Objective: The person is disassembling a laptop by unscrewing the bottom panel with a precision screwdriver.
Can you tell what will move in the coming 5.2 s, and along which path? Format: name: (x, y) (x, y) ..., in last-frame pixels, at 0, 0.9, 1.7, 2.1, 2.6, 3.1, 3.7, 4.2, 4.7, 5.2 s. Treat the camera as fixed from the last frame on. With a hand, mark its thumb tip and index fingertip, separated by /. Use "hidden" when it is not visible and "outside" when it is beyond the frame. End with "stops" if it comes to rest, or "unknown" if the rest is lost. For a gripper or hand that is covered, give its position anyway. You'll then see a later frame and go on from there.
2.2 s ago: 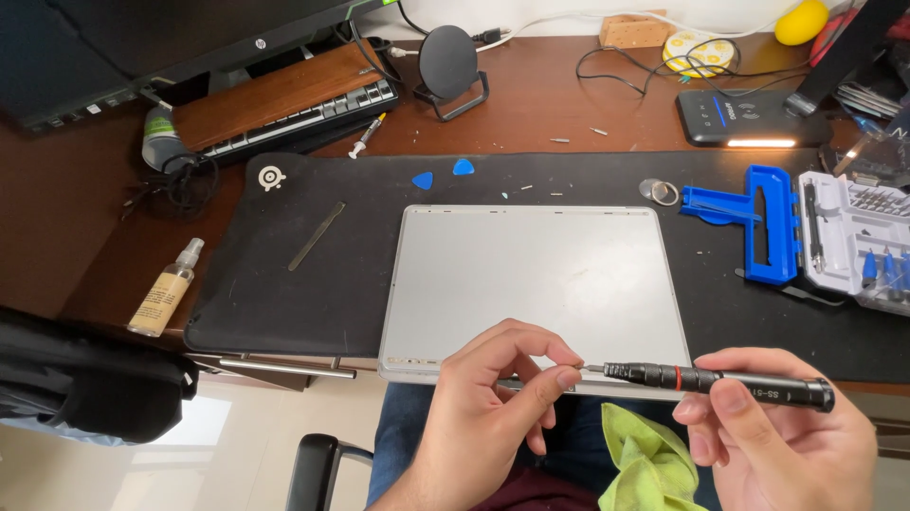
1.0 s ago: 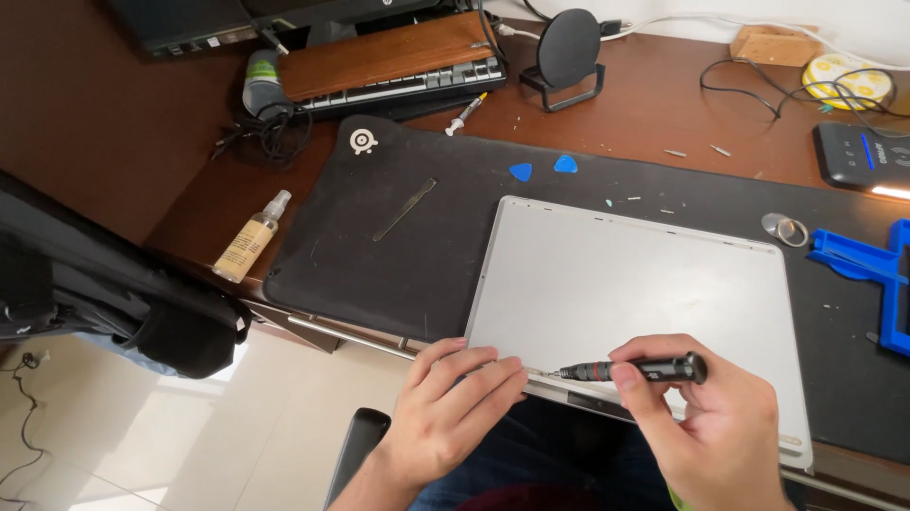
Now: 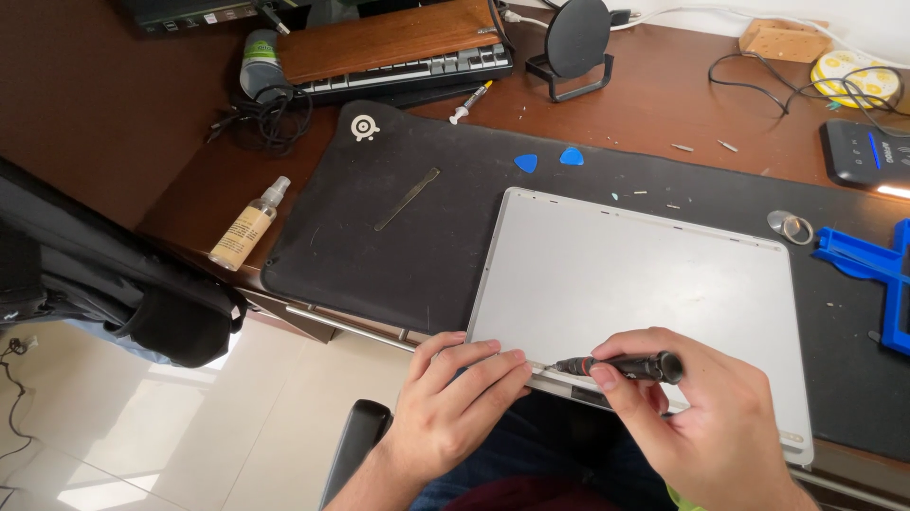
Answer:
black precision screwdriver with red ring: (617, 366) (623, 360) (615, 353) (581, 323) (567, 351) hidden hidden hidden (575, 339) (673, 295)
left hand: (521, 377)/(526, 372) (523, 374)/(527, 371) (527, 376)/(530, 368) (578, 384)/(546, 357) (557, 358)/(579, 358) (541, 390)/(602, 340) (573, 359)/(581, 290) (572, 363)/(572, 339) (561, 364)/(570, 277) (438, 244)/(446, 229)
right hand: (602, 367)/(599, 367) (610, 360)/(609, 360) (598, 356)/(599, 357) (539, 334)/(604, 345) (569, 338)/(600, 337) (597, 359)/(583, 342) (569, 346)/(585, 321) (549, 336)/(603, 330) (577, 353)/(605, 331) (663, 308)/(674, 293)

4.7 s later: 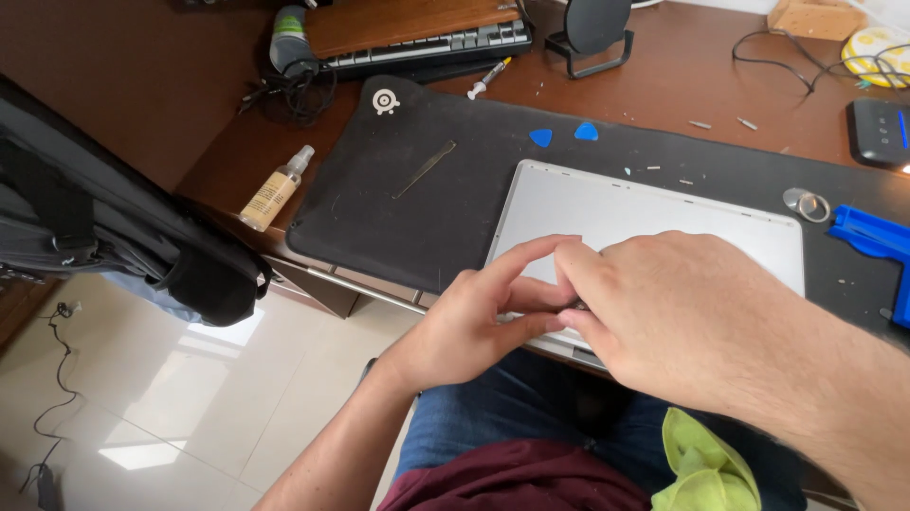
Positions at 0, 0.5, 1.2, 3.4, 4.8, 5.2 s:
black precision screwdriver with red ring: (576, 302) (671, 261) (890, 294) hidden hidden hidden
left hand: (560, 323)/(572, 242) (451, 213)/(459, 200) (531, 85)/(523, 101) (660, 291)/(675, 315) (655, 284)/(670, 305) (663, 284)/(678, 304)
right hand: (577, 315)/(605, 296) (661, 273)/(672, 259) outside unknown

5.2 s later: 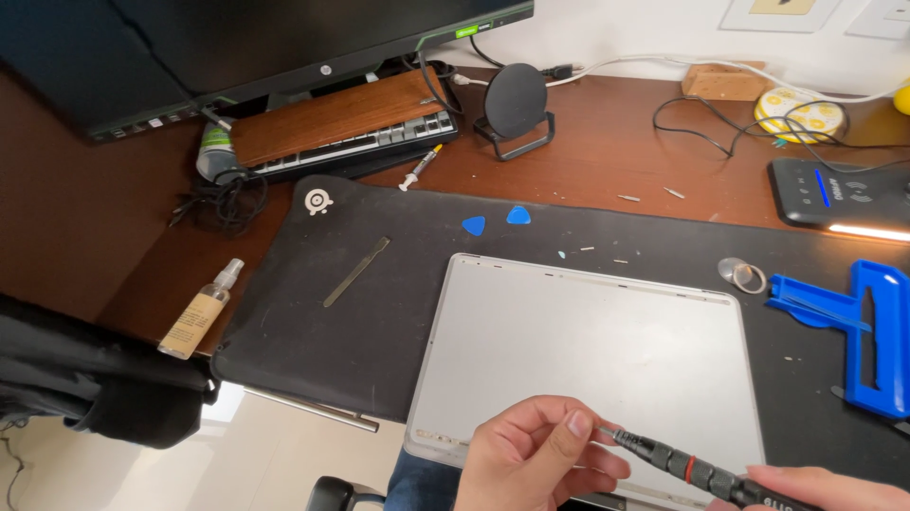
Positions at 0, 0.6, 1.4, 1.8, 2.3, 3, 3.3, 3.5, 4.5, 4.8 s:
black precision screwdriver with red ring: hidden hidden (525, 441) (514, 440) (488, 442) (465, 420) (450, 423) (437, 422) hidden hidden
tiny laptop screw: (600, 429) (528, 435) (443, 442) (436, 442) (424, 445) (425, 446) hidden hidden hidden hidden
left hand: (586, 408)/(606, 426) (435, 381)/(464, 367) (435, 421)/(409, 497) (434, 423)/(450, 479) (432, 422)/(452, 477) (416, 428)/(432, 503) (400, 459)/(404, 431) (419, 480)/(438, 428) (454, 453)/(456, 428) (432, 451)/(436, 428)

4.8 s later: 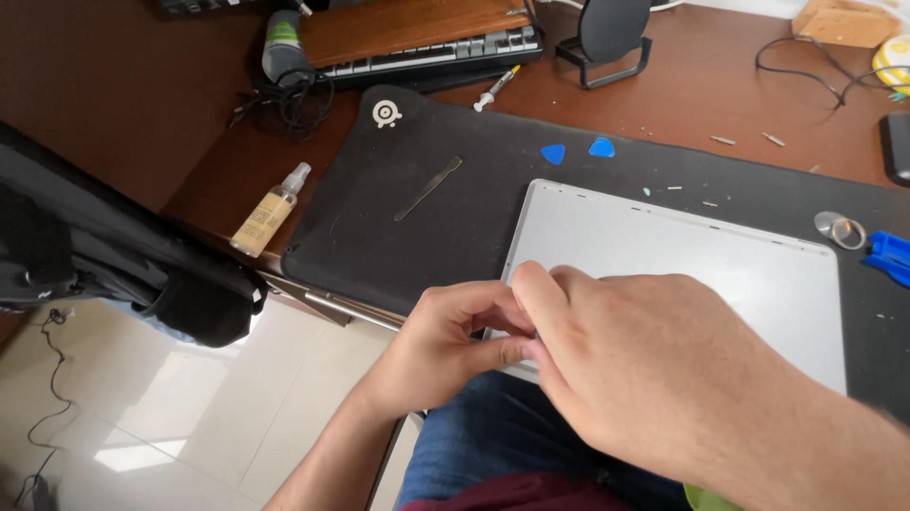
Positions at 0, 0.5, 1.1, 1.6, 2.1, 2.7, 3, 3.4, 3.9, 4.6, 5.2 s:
black precision screwdriver with red ring: hidden (538, 335) (533, 338) outside outside outside outside outside (893, 446) (873, 446) outside
tiny laptop screw: hidden hidden hidden hidden hidden hidden hidden hidden hidden (754, 368) (771, 379)
left hand: (539, 351)/(542, 331) (542, 365)/(537, 319) (554, 385)/(531, 340) (564, 232)/(569, 223) (644, 116)/(646, 130) (703, 136)/(697, 141) (752, 238)/(761, 236) (720, 321)/(708, 321) (735, 354)/(716, 334) (743, 366)/(721, 340) (760, 380)/(738, 360)
right hand: (538, 344)/(560, 319) (556, 342)/(569, 325) (525, 358)/(547, 339) outside outside outside outside outside outside outside outside

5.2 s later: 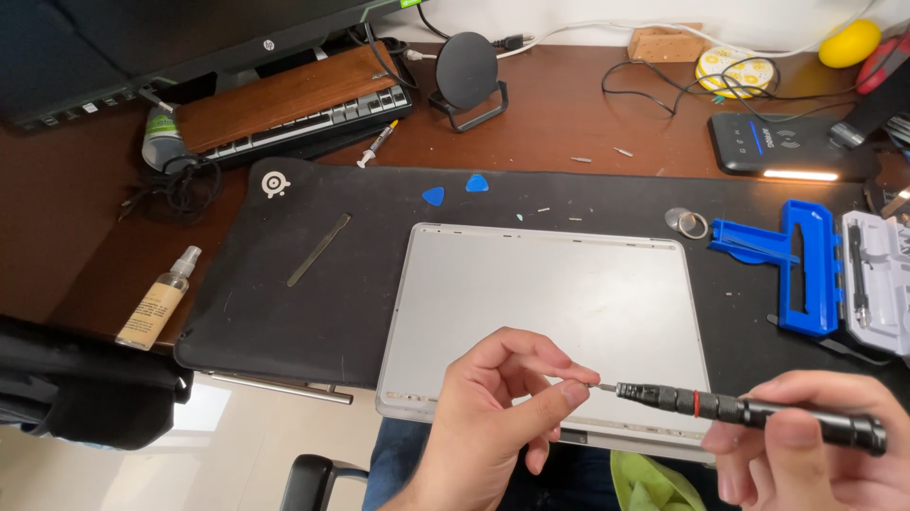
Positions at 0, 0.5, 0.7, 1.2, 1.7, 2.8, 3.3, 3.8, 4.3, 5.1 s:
black precision screwdriver with red ring: (732, 409) (730, 397) (732, 401) (731, 408) (735, 410) (877, 363) (801, 314) (780, 310) (766, 302) (748, 319)
tiny laptop screw: (590, 385) (598, 381) (599, 379) (597, 379) (600, 382) (727, 337) (723, 338) (719, 341) hidden hidden
left hand: (582, 387)/(562, 373) (588, 384)/(571, 374) (587, 383)/(571, 370) (586, 381)/(569, 367) (589, 385)/(575, 375) (679, 409)/(671, 362) (677, 358)/(682, 317) (680, 369)/(690, 319) (680, 372)/(662, 321) (734, 360)/(740, 326)
right hand: (791, 405)/(766, 403) (758, 391)/(755, 386) (763, 399)/(758, 392) (768, 415)/(765, 404) (765, 410)/(763, 396) (902, 353)/(904, 368) (806, 287)/(797, 298) (778, 287)/(775, 301) (749, 304)/(755, 279) (803, 309)/(804, 302)

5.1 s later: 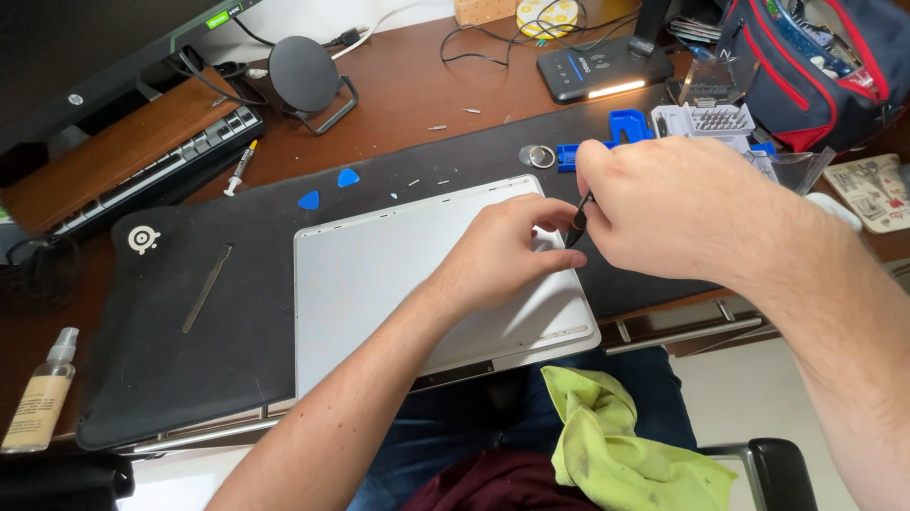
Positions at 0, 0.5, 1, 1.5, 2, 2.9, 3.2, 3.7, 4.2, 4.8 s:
black precision screwdriver with red ring: (579, 224) (570, 215) (571, 205) (573, 210) (569, 226) (567, 228) (566, 226) (567, 226) (563, 114) (512, 87)
left hand: (582, 262)/(583, 233) (589, 241)/(577, 216) (578, 238)/(570, 186) (565, 232)/(560, 201) (527, 271)/(527, 250) (535, 301)/(517, 286) (534, 301)/(515, 288) (533, 300)/(519, 287) (490, 261)/(500, 237) (348, 161)/(361, 152)
right hand: (609, 201)/(614, 196) (572, 190)/(624, 195) (569, 198)/(593, 207) (589, 206)/(597, 204) (563, 219)/(609, 210) (560, 220)/(598, 210) (564, 224)/(601, 209) (562, 225)/(582, 212) (550, 130)/(553, 123) (524, 66)/(516, 81)

